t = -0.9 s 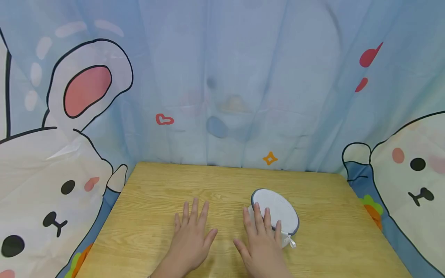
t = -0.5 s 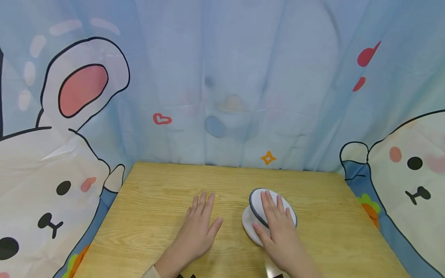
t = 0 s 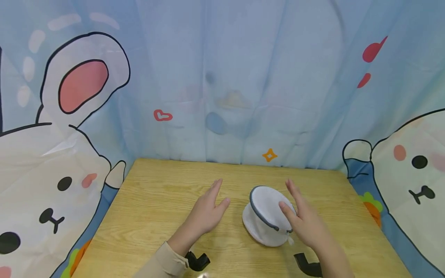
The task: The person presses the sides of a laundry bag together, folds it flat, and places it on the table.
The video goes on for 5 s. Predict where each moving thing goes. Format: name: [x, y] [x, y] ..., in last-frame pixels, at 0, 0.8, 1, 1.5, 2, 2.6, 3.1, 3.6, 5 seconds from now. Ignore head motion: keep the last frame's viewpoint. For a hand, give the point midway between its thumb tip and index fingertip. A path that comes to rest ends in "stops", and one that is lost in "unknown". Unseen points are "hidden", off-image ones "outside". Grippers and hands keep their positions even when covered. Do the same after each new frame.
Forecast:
left hand: [238, 185] [259, 181] [264, 183] [268, 190] [269, 192] [267, 194] [266, 194] [267, 194] [268, 202]
right hand: [293, 188] [301, 181] [298, 183] [294, 192] [289, 194] [288, 195] [287, 195] [288, 194] [292, 204]

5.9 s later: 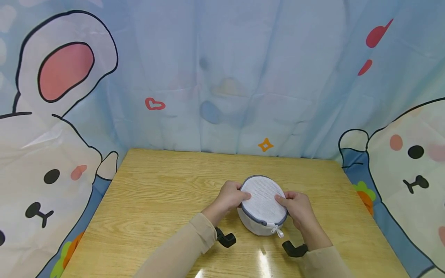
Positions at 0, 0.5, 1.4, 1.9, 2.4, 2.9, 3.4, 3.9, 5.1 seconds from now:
left hand: [262, 193] [264, 194] [262, 201] [262, 202] [264, 202] [267, 203] [264, 205] [263, 206] [270, 180]
right hand: [287, 196] [291, 193] [286, 203] [286, 203] [289, 203] [288, 211] [285, 212] [284, 211] [289, 188]

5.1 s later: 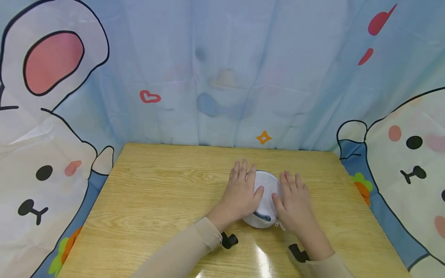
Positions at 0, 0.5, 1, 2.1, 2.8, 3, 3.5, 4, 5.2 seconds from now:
left hand: [269, 174] [272, 182] [270, 184] [267, 188] [266, 190] unknown
right hand: [288, 182] [279, 186] [275, 188] unknown

